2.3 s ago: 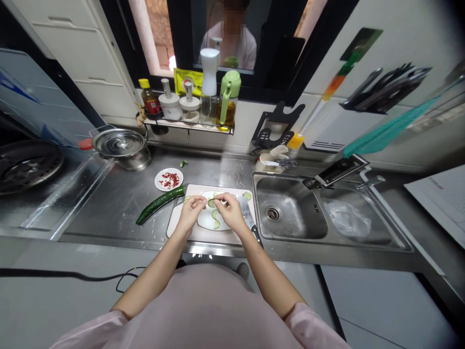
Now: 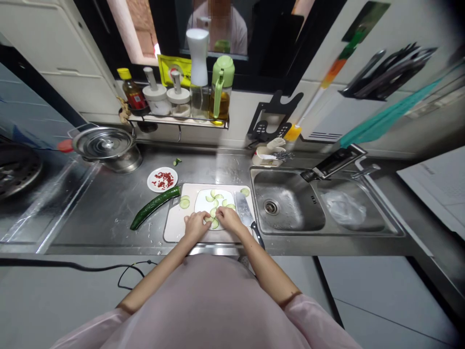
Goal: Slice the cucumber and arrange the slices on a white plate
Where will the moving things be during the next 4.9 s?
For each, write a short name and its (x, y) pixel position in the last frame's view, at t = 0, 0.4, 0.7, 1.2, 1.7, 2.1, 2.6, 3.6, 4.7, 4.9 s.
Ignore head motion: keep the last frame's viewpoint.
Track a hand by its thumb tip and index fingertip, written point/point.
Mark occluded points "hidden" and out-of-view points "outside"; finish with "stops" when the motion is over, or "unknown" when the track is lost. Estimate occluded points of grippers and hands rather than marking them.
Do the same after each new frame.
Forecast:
left hand: (210, 221)/(210, 218) (208, 220)/(209, 217) (211, 217)/(211, 217) (213, 215)/(212, 216) (214, 216)/(212, 217) (213, 216)/(211, 217) (213, 216)/(211, 217) (202, 215)/(202, 213) (184, 206)/(182, 202) (185, 201)/(184, 199)
right hand: (219, 215)/(216, 215) (219, 214)/(217, 214) (219, 213)/(218, 214) (225, 211)/(224, 212) (224, 214)/(225, 215) (224, 213)/(225, 214) (238, 211)/(235, 212) (243, 214)/(239, 214) (239, 217)/(236, 217) (239, 213)/(235, 213)

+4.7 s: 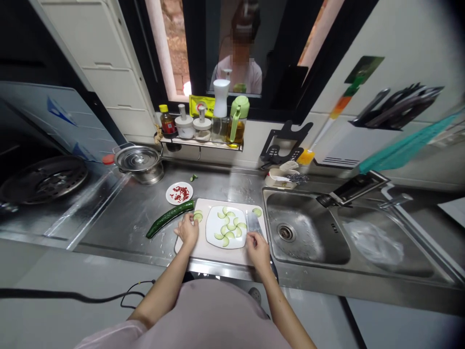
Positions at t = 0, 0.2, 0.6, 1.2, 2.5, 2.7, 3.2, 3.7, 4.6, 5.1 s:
thin cucumber slice: (198, 217) (198, 217) (220, 209) (224, 208) (218, 207) (216, 211) (212, 216) (214, 217) (212, 224) (213, 225)
left hand: (195, 220)/(194, 216) (197, 215)/(196, 213) (217, 205)/(216, 202) (221, 202)/(220, 201) (218, 209)/(216, 201) (215, 213)/(213, 206) (212, 220)/(210, 215) stops
right hand: (249, 236)/(246, 236) (248, 233)/(245, 232) (231, 207)/(229, 205) (229, 206)/(227, 208) (222, 215)/(221, 216) (220, 218)/(218, 219) (216, 225)/(214, 225) (218, 225)/(216, 225) (215, 229)/(215, 226) (216, 230)/(216, 226)

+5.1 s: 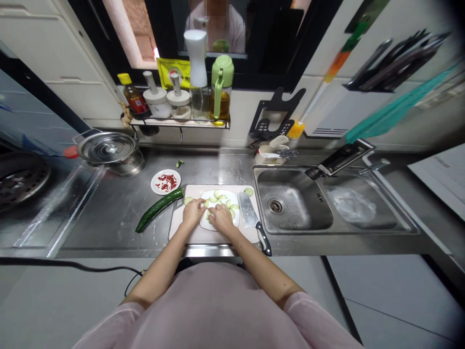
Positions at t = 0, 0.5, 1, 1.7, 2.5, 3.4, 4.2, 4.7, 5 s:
thin cucumber slice: (188, 201) (188, 201) (188, 201) (188, 201) (187, 202) (193, 202) (208, 207) stops
left hand: (205, 207)/(205, 202) (204, 207)/(205, 202) (199, 208)/(198, 206) (189, 217)/(188, 213) (188, 207)/(183, 202) (192, 202)/(191, 199) (205, 206)/(204, 206) (208, 208)/(204, 201) (209, 209)/(201, 198)
right hand: (210, 215)/(209, 211) (210, 214)/(210, 210) (214, 234)/(212, 234) (222, 239)/(218, 238) (221, 237)/(217, 237) (227, 227)/(223, 227) (213, 205)/(212, 208) stops

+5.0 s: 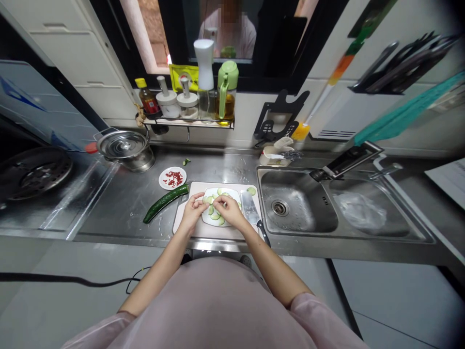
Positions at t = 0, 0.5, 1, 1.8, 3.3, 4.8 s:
left hand: (211, 203)/(205, 193) (209, 205)/(204, 199) (208, 206)/(204, 204) (208, 205)/(206, 204) (208, 203)/(204, 199) (166, 184)/(162, 182)
right hand: (215, 202)/(214, 206) (214, 203)/(214, 205) (213, 202)/(213, 203) (213, 201)/(214, 203) (217, 202)/(218, 203) (262, 203)/(260, 204)

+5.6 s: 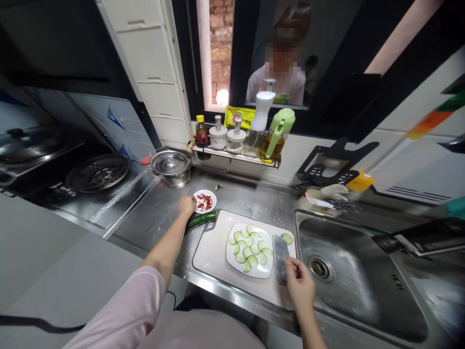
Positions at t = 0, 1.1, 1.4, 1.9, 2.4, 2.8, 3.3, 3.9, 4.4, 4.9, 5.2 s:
small red chili piece: hidden hidden hidden (204, 198) (247, 219) (252, 223) (251, 234) stops
left hand: (194, 201)/(196, 201) (199, 201)/(198, 200) (200, 198)/(199, 197) (207, 197)/(204, 196) (247, 216)/(245, 211) (253, 221)/(251, 216) (244, 229)/(245, 225) (247, 232)/(248, 230) (247, 232)/(249, 231) (247, 233)/(249, 231) (245, 226)/(246, 223)
right hand: (286, 260)/(286, 260) (282, 259)/(281, 259) (280, 256)/(278, 255) (270, 246)/(268, 246) (251, 223)/(249, 223) (254, 225)/(251, 228) (256, 233)/(254, 235) (252, 234)/(251, 236) (252, 234)/(252, 237) (253, 234)/(253, 236) (262, 232)/(260, 233)

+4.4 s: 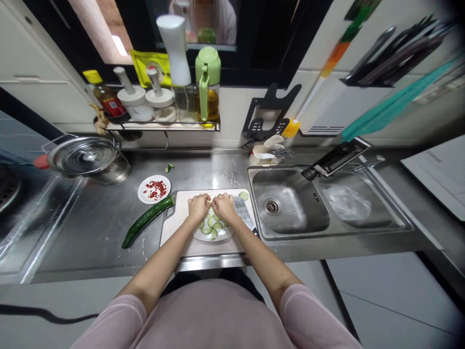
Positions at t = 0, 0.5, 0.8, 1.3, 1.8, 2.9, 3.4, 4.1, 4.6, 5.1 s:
small red chili piece: hidden hidden hidden hidden hidden hidden hidden (162, 179) (202, 189) (216, 196)
left hand: (209, 203)/(210, 201) (209, 203)/(210, 201) (204, 198)/(205, 195) (177, 193)/(176, 190) (140, 189)/(141, 187) (148, 187)/(144, 187) (146, 183)/(146, 184) (164, 176)/(161, 174) (204, 190)/(198, 185) (214, 200)/(211, 193)
right hand: (213, 203)/(214, 205) (214, 202)/(215, 204) (220, 198)/(220, 199) (239, 204)/(237, 203) (243, 211)/(243, 209) (244, 214)/(244, 212) (243, 214)/(243, 213) (237, 211)/(236, 210) (219, 196)/(217, 197) (219, 196)/(218, 200)

